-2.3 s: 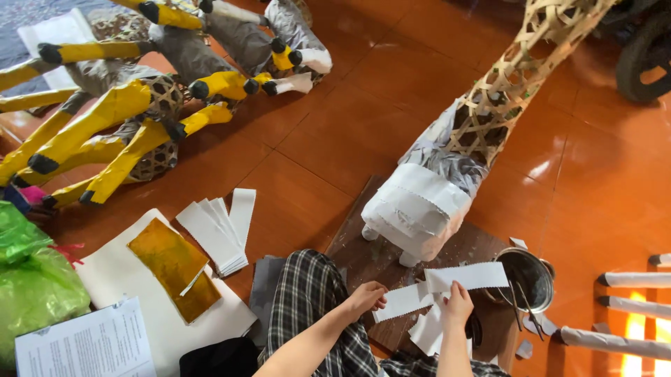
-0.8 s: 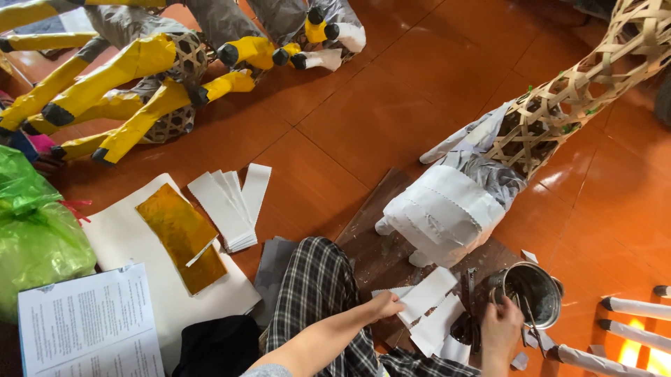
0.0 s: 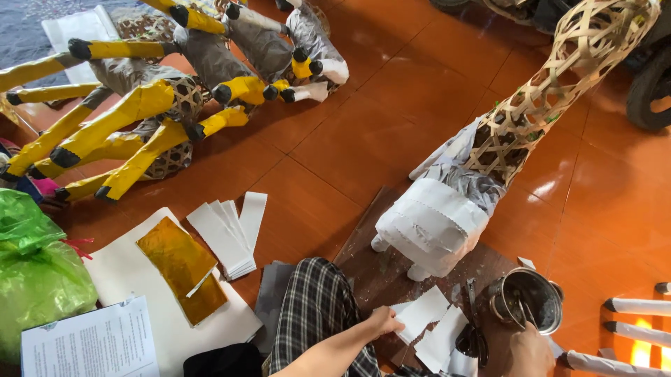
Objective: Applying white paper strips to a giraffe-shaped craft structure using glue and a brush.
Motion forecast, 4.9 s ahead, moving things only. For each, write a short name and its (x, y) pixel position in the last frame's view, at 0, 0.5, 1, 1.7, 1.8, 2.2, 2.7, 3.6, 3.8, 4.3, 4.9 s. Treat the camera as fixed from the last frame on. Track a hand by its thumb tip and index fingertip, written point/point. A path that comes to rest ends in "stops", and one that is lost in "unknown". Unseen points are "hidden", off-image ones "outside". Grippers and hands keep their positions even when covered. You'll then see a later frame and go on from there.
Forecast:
thin wooden glue brush: (522, 312) (505, 315) (503, 314) (506, 316) (497, 323) (454, 340) (442, 345) (421, 368) (428, 374) (453, 353) (454, 329)
right hand: (527, 339)/(521, 330) (499, 343)/(506, 337) (498, 344)/(486, 338) (496, 351)/(489, 345) (487, 359)/(477, 351) (452, 376)/(443, 369) outside/(447, 366) outside outside outside/(446, 376) (442, 361)/(447, 342)

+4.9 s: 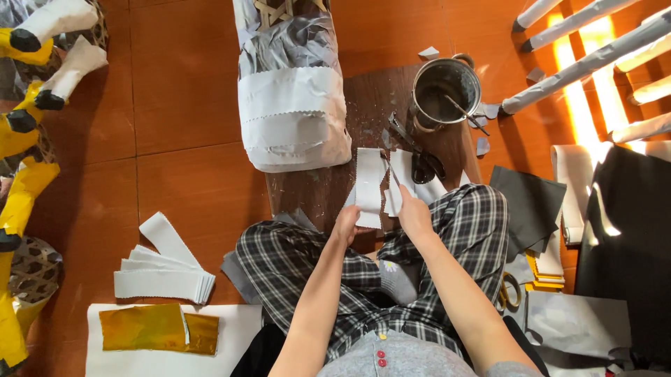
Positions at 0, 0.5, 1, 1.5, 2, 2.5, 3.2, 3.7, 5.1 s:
white paper strip with serrated edge: (369, 186) (372, 190) (377, 193) (367, 200) stops
thin wooden glue brush: (395, 176) (436, 125) (464, 118) stops
left hand: (359, 211)/(353, 211) (368, 208)/(363, 207) (363, 220)/(372, 215) (360, 224)/(368, 217) (351, 208)/(371, 214) (352, 211)/(359, 210) (359, 230)/(359, 207) (372, 223)/(373, 223) (359, 217)/(359, 218)
right hand: (405, 206)/(400, 187) (433, 132)/(432, 129) (414, 204)/(407, 197) (380, 236)/(375, 234) (383, 223)/(383, 224) (384, 221)/(385, 224) (385, 223)/(382, 223) (384, 224)/(381, 223) (392, 215)/(391, 207)

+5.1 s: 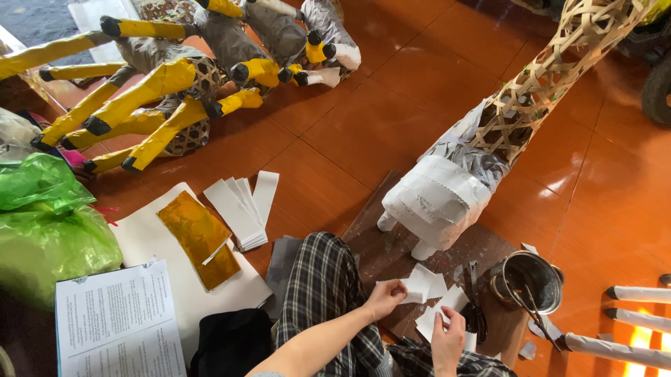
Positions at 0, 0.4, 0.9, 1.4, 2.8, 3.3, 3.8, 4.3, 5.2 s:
white paper strip with serrated edge: (419, 286) (417, 289) (400, 284) (403, 287) (436, 327) (454, 361) (459, 368) (459, 348) (465, 312)
left hand: (407, 294)/(407, 294) (413, 275)/(415, 273) (392, 275)/(392, 275) (396, 275)/(396, 275) (435, 313)/(438, 312) (445, 365)/(453, 350) outside/(467, 376) (437, 348)/(437, 339) (386, 276)/(390, 269)
right hand: (438, 313)/(439, 309) (448, 299)/(451, 290) (419, 264)/(439, 252) (421, 247)/(435, 239) (437, 327)/(431, 303) unknown

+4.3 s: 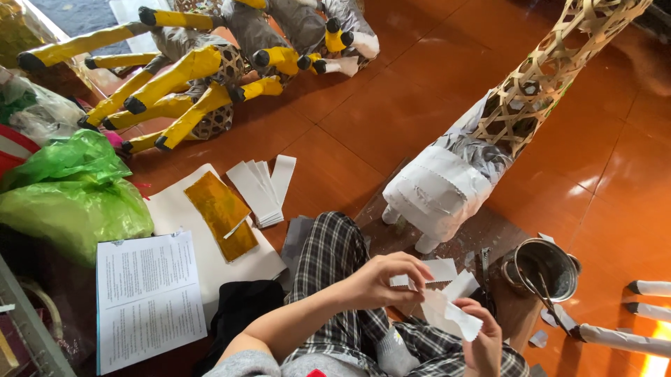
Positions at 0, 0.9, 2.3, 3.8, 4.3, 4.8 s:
white paper strip with serrated edge: (449, 313) (453, 276) (456, 167) (460, 159) (459, 160) (462, 164)
left hand: (421, 301)/(421, 293) (379, 237)/(383, 232) (422, 148)/(417, 159) (443, 126)/(445, 134) (439, 126)/(442, 135) (397, 136)/(402, 141)
right hand: (467, 322)/(462, 311) (497, 289)/(481, 273) (491, 188)/(481, 187) (479, 174)/(501, 157) (494, 172)/(512, 159) (484, 211)/(495, 203)

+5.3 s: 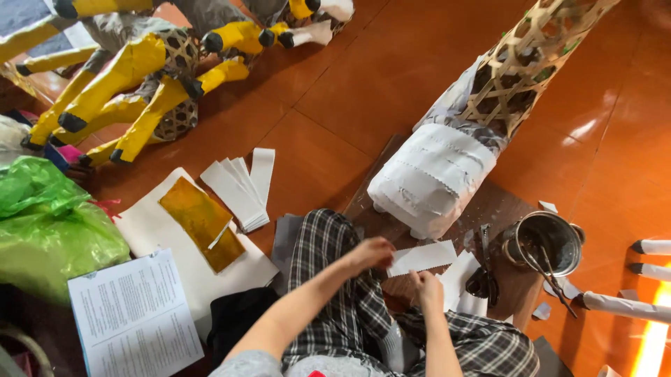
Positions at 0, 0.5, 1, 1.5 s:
left hand: (390, 249)/(395, 249) (402, 255)/(404, 259) (396, 256)/(399, 247) (394, 244)/(390, 243)
right hand: (409, 271)/(414, 283) (408, 276)/(408, 278) (417, 289)/(418, 271) (487, 274)/(506, 262)

